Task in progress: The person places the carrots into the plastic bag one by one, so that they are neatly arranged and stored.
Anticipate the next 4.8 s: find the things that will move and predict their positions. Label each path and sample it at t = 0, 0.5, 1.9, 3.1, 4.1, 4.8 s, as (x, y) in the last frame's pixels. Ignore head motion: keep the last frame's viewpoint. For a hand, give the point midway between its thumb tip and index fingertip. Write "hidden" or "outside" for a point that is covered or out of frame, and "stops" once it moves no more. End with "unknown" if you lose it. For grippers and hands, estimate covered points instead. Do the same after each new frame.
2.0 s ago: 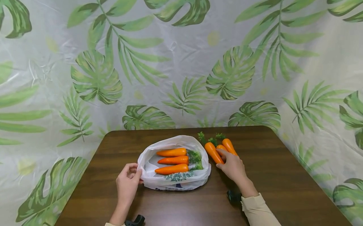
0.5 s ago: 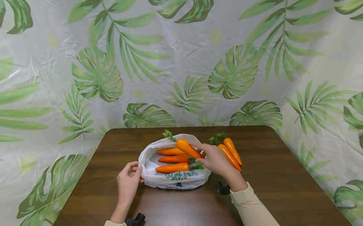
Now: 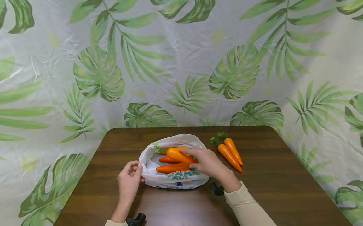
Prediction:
orange carrot with green top: (179, 156) (174, 163) (173, 172) stops
right hand: (187, 158) (184, 163) (185, 161) (227, 153) (229, 159) (228, 159)

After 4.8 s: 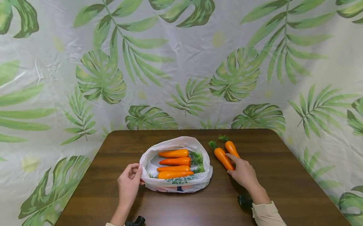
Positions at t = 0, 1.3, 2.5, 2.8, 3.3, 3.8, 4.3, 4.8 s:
orange carrot with green top: (223, 159) (219, 153) (194, 156) (186, 158) (175, 162) (171, 165) stops
right hand: (228, 162) (225, 157) (202, 159) (197, 158) (186, 161) (181, 163) stops

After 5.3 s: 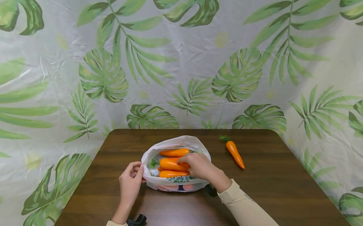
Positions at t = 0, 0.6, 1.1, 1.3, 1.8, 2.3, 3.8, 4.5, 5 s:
right hand: (186, 164) (191, 156) (211, 147) (217, 146) (232, 149) (237, 153) (236, 155) (235, 153) (237, 150)

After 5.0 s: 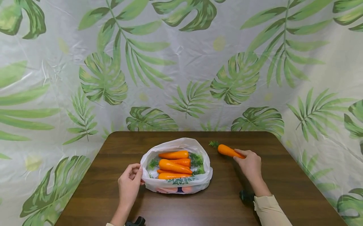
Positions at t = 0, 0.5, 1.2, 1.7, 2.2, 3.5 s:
orange carrot with green top: (230, 152) (231, 148) (228, 142) (219, 143) (204, 145) (179, 155)
right hand: (236, 152) (238, 147) (235, 143) (226, 143) (212, 145) (185, 153)

